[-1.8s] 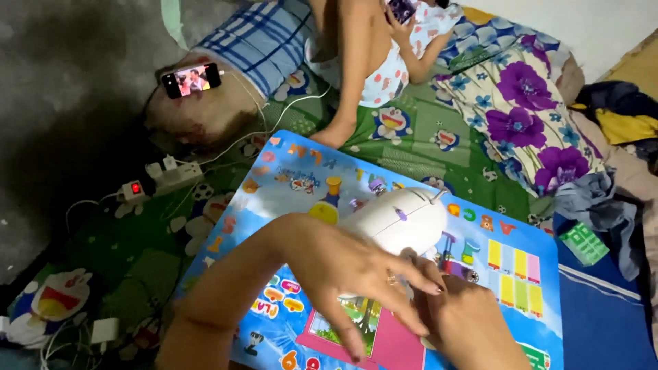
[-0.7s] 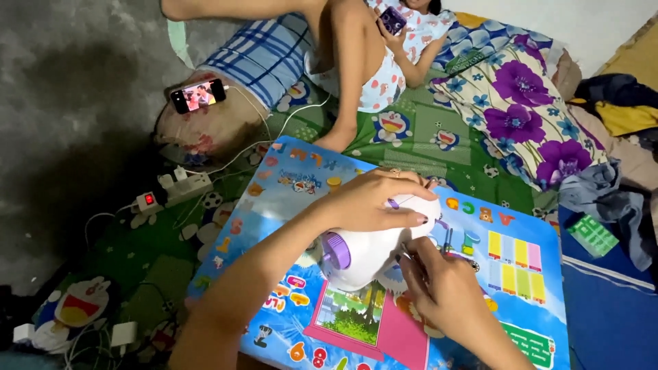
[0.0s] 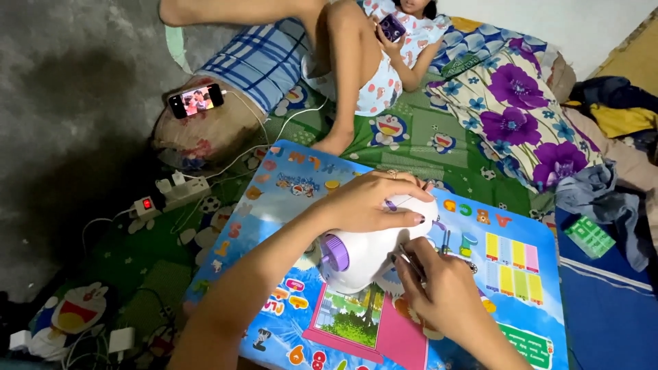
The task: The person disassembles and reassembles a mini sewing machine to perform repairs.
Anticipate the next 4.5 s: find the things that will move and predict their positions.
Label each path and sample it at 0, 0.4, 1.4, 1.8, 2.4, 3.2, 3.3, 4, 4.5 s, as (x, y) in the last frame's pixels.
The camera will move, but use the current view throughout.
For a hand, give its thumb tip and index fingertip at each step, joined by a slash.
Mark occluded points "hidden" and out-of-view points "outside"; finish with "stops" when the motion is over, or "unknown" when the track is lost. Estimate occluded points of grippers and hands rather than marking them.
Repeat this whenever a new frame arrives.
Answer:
small metal screwdriver: (410, 264) (410, 264) (409, 264) (409, 264) (409, 264) (409, 264) (411, 264) (416, 259) (426, 263)
left hand: (415, 222)/(429, 203) (414, 223)/(428, 203) (414, 223)/(428, 204) (414, 223)/(428, 204) (414, 222)/(427, 204) (411, 219)/(405, 180) (408, 220)/(403, 181) (411, 214)/(407, 187) (406, 204)/(400, 181)
right hand: (403, 267)/(406, 256) (401, 267)/(405, 256) (400, 267)/(404, 255) (400, 267)/(404, 257) (399, 267)/(405, 256) (401, 269)/(404, 257) (405, 265)/(406, 260) (412, 260)/(410, 268) (414, 239)/(403, 243)

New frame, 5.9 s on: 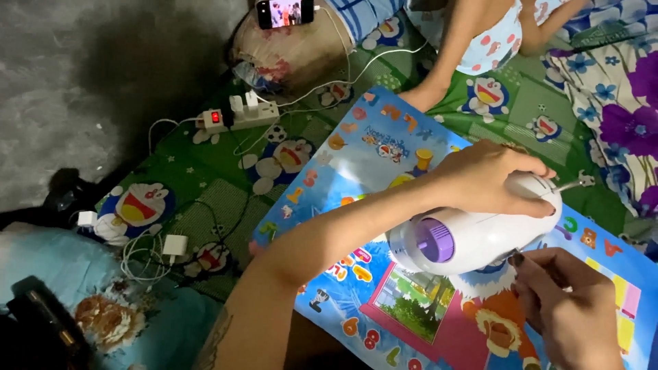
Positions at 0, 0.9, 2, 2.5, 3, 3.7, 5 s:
small metal screwdriver: (524, 263) hidden (521, 268) (527, 279) (518, 262) (526, 271) hidden
left hand: (543, 215)/(543, 182) (538, 218)/(539, 187) (547, 215)/(543, 178) (544, 219)/(541, 181) (548, 218)/(540, 180) (547, 221)/(540, 182) (543, 220)/(525, 161)
right hand: (525, 262)/(516, 265) (506, 265)/(516, 250) (519, 277)/(521, 271) (519, 280)/(524, 267) (518, 280)/(523, 277) (526, 279)/(521, 264) (520, 281)/(525, 253)

